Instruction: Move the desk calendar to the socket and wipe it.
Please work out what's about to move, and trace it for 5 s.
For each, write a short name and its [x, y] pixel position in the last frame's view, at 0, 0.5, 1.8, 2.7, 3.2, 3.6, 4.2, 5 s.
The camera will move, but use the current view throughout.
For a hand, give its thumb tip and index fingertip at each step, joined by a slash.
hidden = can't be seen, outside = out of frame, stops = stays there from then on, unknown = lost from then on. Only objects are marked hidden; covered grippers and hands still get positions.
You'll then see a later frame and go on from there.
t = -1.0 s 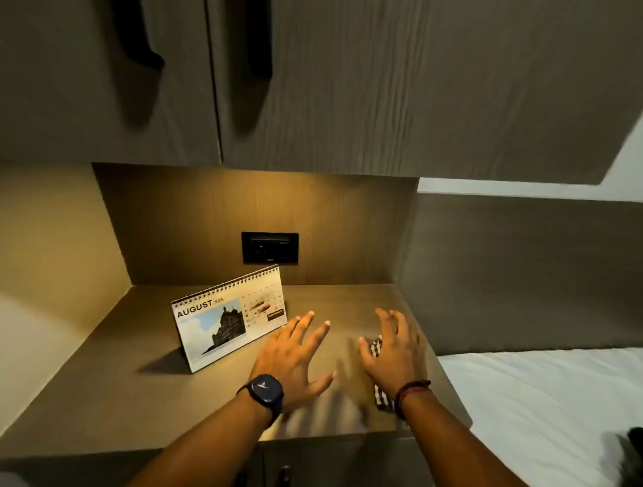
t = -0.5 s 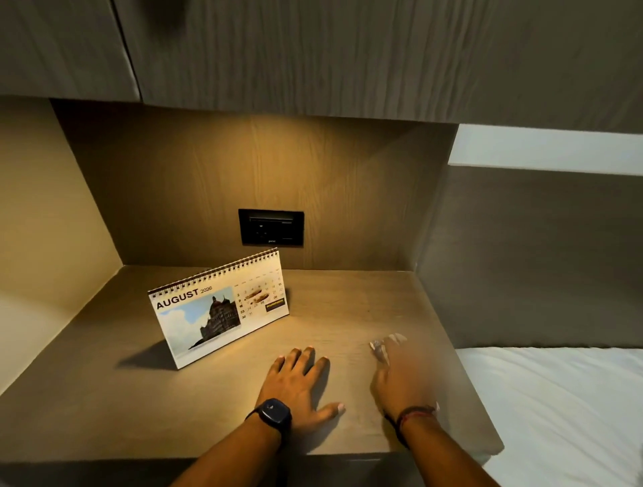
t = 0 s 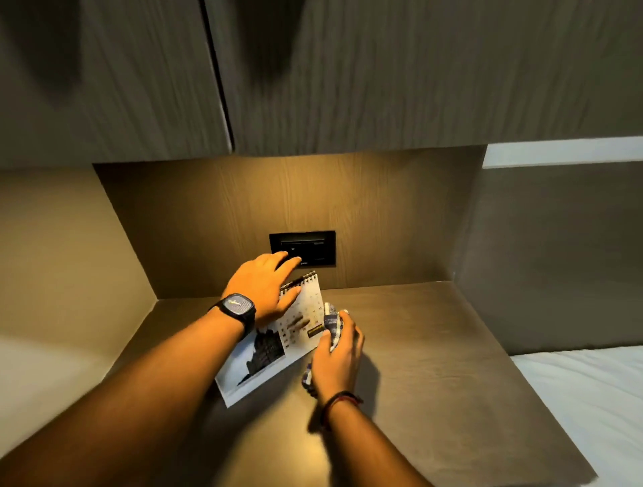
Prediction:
checkered cloth: [327, 341] [292, 330] [280, 352] [280, 346] [279, 347] [280, 344] [277, 357] [278, 354]
left hand: [299, 285]/[297, 255] [291, 292]/[301, 269] [288, 290]/[302, 266] [291, 292]/[302, 266] [298, 293]/[301, 268] [297, 292]/[301, 267] [298, 295]/[301, 268] [301, 299]/[299, 267]
right hand: [328, 334]/[341, 309] [277, 340]/[292, 313] [280, 357]/[297, 330] [280, 346]/[292, 314] [277, 347]/[296, 320] [276, 343]/[293, 316] [281, 359]/[294, 329] [278, 356]/[289, 324]

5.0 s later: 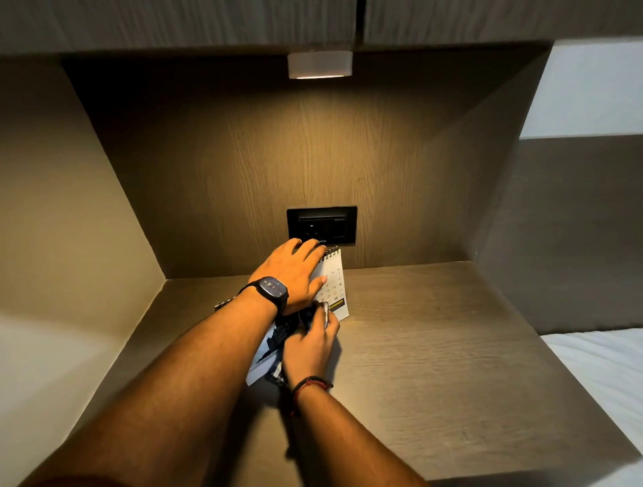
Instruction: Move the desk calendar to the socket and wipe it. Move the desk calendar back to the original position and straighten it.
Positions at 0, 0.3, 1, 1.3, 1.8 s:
checkered cloth: [304, 334] [364, 321] [514, 370] [528, 386] [528, 386]
left hand: [327, 276]/[323, 243] [342, 281]/[325, 226] [473, 402]/[444, 346] [448, 378]/[410, 322] [250, 303]/[190, 295]
right hand: [303, 336]/[312, 304] [361, 321]/[363, 291] [478, 367]/[479, 335] [452, 340]/[476, 310] [320, 259]/[347, 251]

